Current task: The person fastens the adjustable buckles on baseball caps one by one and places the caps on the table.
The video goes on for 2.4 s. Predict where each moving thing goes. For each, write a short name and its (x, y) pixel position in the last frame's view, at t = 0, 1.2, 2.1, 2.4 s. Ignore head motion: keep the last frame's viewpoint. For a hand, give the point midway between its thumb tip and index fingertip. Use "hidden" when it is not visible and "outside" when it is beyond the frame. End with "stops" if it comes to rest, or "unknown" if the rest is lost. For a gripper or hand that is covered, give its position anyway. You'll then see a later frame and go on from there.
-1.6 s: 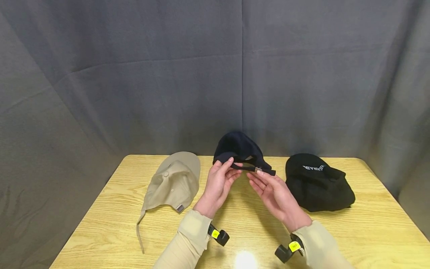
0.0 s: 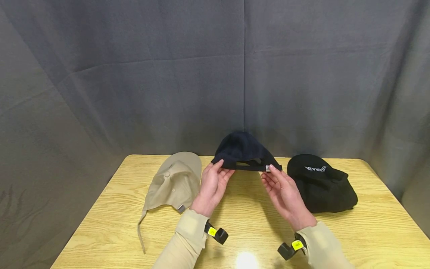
navy baseball cap with white emblem: (244, 150) (244, 153) (252, 162) (254, 166)
left hand: (224, 156) (224, 160) (231, 160) (234, 165)
right hand: (267, 166) (271, 167) (275, 166) (275, 167)

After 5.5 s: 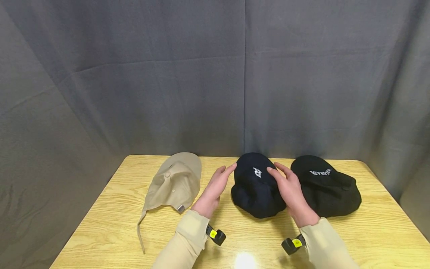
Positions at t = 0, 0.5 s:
left hand: (230, 164) (220, 153)
right hand: (270, 163) (261, 156)

